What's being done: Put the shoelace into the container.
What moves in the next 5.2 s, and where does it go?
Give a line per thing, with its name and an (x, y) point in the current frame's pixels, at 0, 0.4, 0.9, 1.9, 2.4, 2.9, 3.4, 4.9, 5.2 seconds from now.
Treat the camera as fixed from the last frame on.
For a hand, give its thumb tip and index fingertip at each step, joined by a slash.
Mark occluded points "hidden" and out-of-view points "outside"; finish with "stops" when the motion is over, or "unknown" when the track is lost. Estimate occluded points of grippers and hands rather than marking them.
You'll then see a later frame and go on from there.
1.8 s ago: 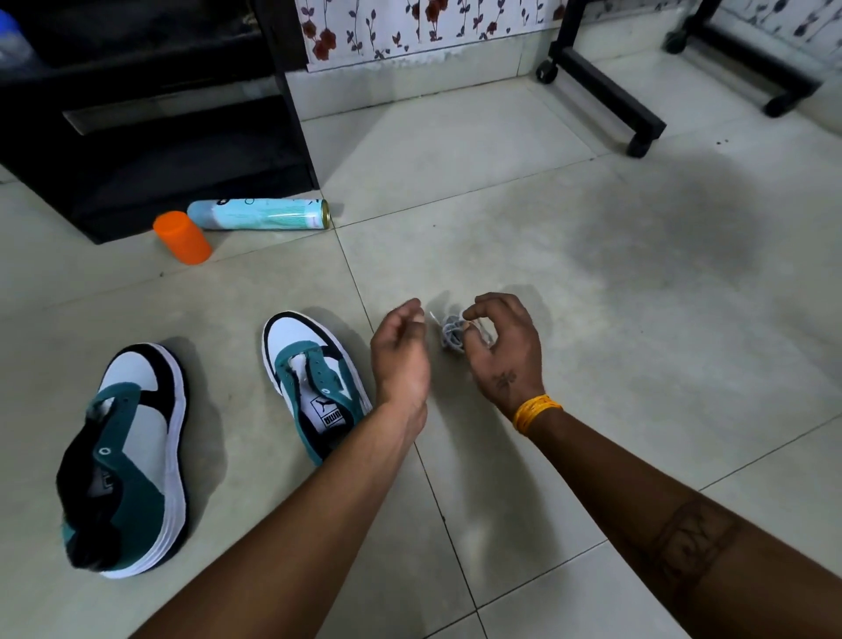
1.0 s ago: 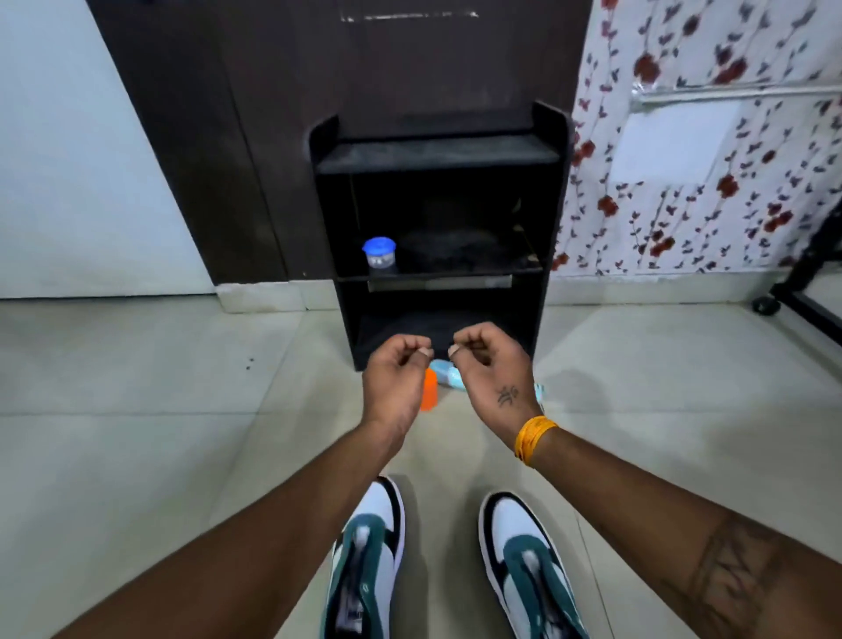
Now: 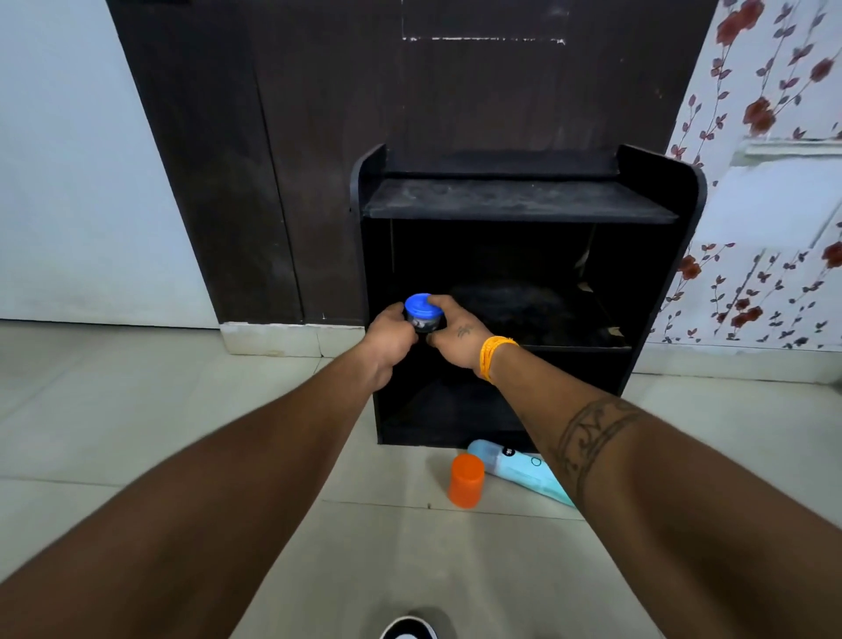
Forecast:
small clear plastic container: (424, 321) (473, 374) outside outside outside outside outside outside outside
round blue lid: (424, 306) (482, 359) outside outside outside hidden hidden hidden hidden
left hand: (409, 342)/(416, 311) (457, 378)/(467, 361) outside outside outside outside outside outside outside
right hand: (436, 337)/(430, 297) (473, 384)/(490, 364) outside outside outside outside outside outside outside

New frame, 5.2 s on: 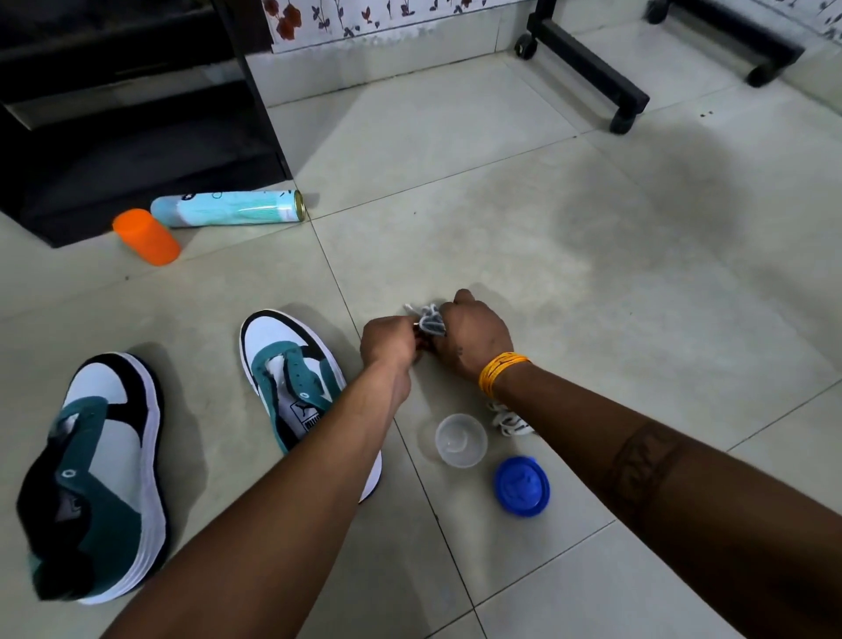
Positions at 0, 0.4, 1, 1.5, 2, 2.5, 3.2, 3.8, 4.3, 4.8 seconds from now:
small clear plastic container: (460, 440) (460, 440) (460, 440) (460, 440) (460, 440) (460, 440) (460, 440) (460, 440) (459, 432) (440, 427)
round white shoelace: (430, 320) (435, 321) (439, 386) (447, 398) (429, 407) (423, 416) (421, 420) (470, 414) (466, 433) (443, 434)
left hand: (418, 327)/(428, 329) (410, 343)/(418, 314) (417, 384)/(406, 380) (448, 355)/(467, 406) (432, 372)/(448, 395) (410, 361)/(436, 391) (426, 388)/(435, 363) (450, 453)/(430, 401) (490, 458)/(461, 413) (424, 395)/(442, 399)
right hand: (432, 334)/(446, 322) (429, 338)/(453, 347) (428, 412)/(439, 384) (448, 387)/(448, 391) (434, 419)/(425, 408) (427, 424)/(427, 423) (425, 435)/(429, 419) (496, 418)/(500, 411) (489, 434)/(485, 426) (475, 438)/(448, 435)

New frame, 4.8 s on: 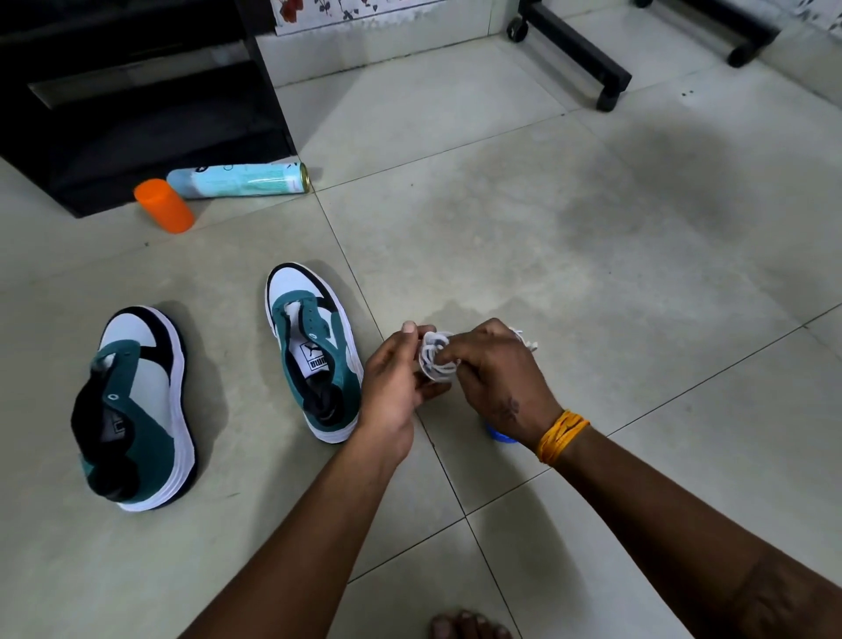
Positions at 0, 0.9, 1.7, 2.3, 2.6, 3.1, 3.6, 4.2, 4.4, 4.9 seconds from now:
small clear plastic container: (435, 361) (425, 343) (455, 356) (468, 363) (456, 369) (442, 382) (433, 383) (442, 391) (440, 389) (441, 378)
round blue lid: (500, 432) (500, 432) (500, 432) (500, 432) (512, 423) (471, 458) (465, 470) (478, 411) (466, 403) (457, 378)
round white shoelace: (437, 356) (426, 340) (456, 352) (468, 358) (455, 365) (442, 378) (433, 379) (444, 387) (442, 382) (438, 371)
left hand: (421, 330)/(437, 334) (428, 333)/(422, 323) (462, 356)/(454, 334) (475, 371)/(463, 338) (464, 380)/(451, 349) (451, 390)/(435, 358) (442, 392)/(427, 360) (450, 399)/(438, 365) (452, 391)/(440, 354) (433, 383)/(438, 352)
right hand: (465, 363)/(442, 363) (446, 345)/(443, 336) (481, 344)/(473, 350) (484, 345)/(494, 364) (496, 421)/(532, 412) (486, 407)/(494, 391) (441, 447)/(473, 427) (473, 369)/(497, 397) (469, 364)/(472, 381) (461, 370)/(469, 351)

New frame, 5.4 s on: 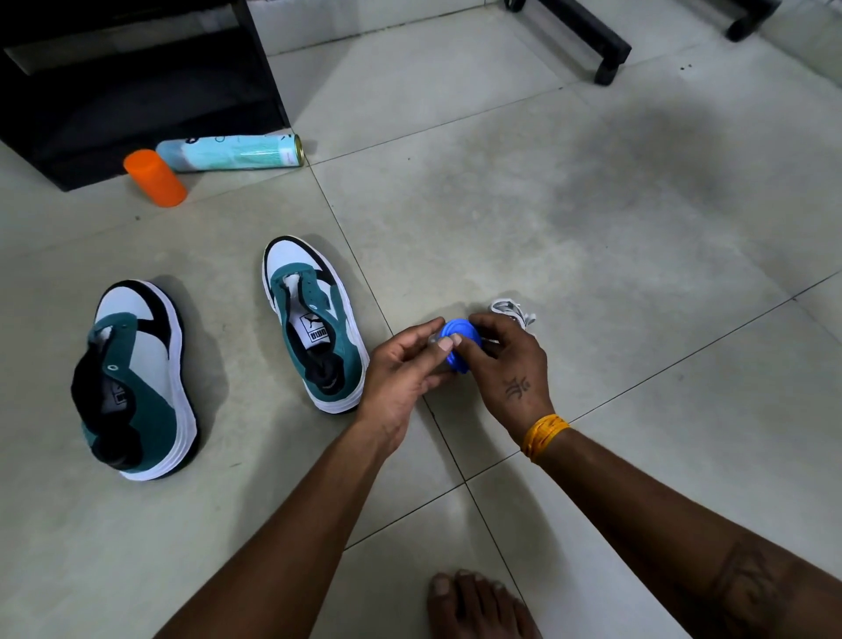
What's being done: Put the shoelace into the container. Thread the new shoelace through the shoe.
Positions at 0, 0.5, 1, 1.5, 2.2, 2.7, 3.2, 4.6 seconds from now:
small clear plastic container: (443, 348) (441, 333) (423, 292) (136, 95) outside outside stops
round blue lid: (459, 343) (441, 320) (422, 277) (109, 53) outside outside stops
bundled flat white shoelace: (512, 312) (512, 312) (512, 312) (512, 312) hidden hidden hidden (494, 317)
left hand: (446, 347)/(441, 324) (424, 321)/(434, 323) (395, 269)/(398, 271) (80, 68)/(90, 64) outside outside outside (487, 338)/(488, 321)
right hand: (459, 337)/(465, 326) (462, 315)/(454, 325) (433, 265)/(429, 277) (122, 36)/(149, 58) outside outside outside (495, 328)/(493, 311)

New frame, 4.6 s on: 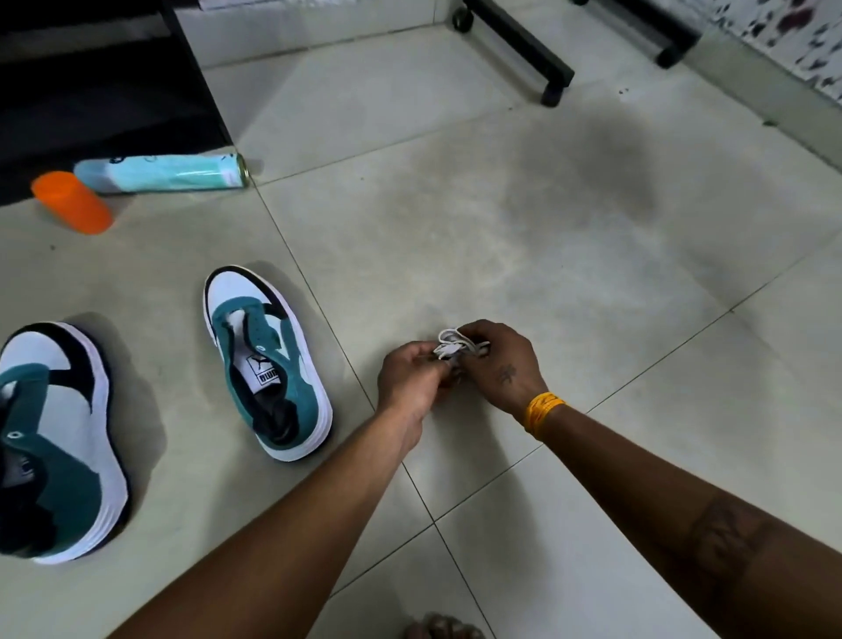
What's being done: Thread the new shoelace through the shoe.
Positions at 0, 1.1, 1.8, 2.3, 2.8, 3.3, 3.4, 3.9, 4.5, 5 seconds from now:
bundled flat white shoelace: (457, 347) (431, 348) (420, 351) stops
loose flat white shoelace: hidden (422, 340) (371, 290) (372, 288) (364, 289) (357, 296) (367, 299) (326, 271) (306, 291) (291, 304)
left hand: (450, 369)/(450, 352) (418, 344)/(423, 341) (325, 280)/(318, 288) (334, 286)/(335, 298) (293, 291)/(299, 288) (294, 291)/(305, 279) (350, 306)/(362, 291) (255, 278)/(264, 289) (238, 282)/(265, 242) (276, 302)/(276, 275)
right hand: (458, 357)/(455, 339) (423, 354)/(424, 345) (411, 306)/(405, 302) (407, 305)/(412, 306) (402, 305)/(406, 304) (398, 302)/(399, 301) (389, 300)/(390, 299) (373, 288)/(369, 278) (341, 272)/(332, 263) (294, 291)/(296, 296)

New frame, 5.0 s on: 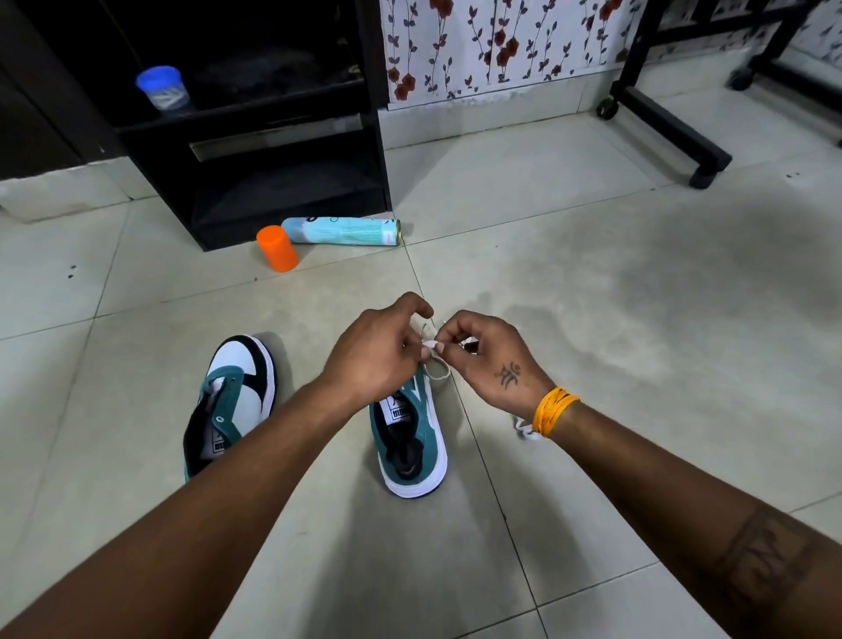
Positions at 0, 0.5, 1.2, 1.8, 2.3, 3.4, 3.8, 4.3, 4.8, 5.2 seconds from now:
loose flat white shoelace: (435, 353) (485, 335) (478, 340) (478, 342) (475, 342) (470, 341) stops
left hand: (424, 350)/(428, 327) (410, 353)/(408, 360) (395, 391)/(389, 376) (380, 374)/(385, 383) (374, 379)/(382, 371) (372, 378)/(380, 373) (368, 377)/(373, 378) (344, 407)/(353, 401) (365, 391)/(368, 386) (351, 399)/(349, 392)
right hand: (440, 343)/(441, 347) (415, 355)/(408, 344) (421, 366)/(413, 367) (395, 378)/(394, 382) (396, 374)/(393, 377) (396, 375)/(387, 372) (396, 374)/(397, 360) (409, 425)/(400, 395) (423, 407)/(411, 382) (424, 407)/(411, 384)

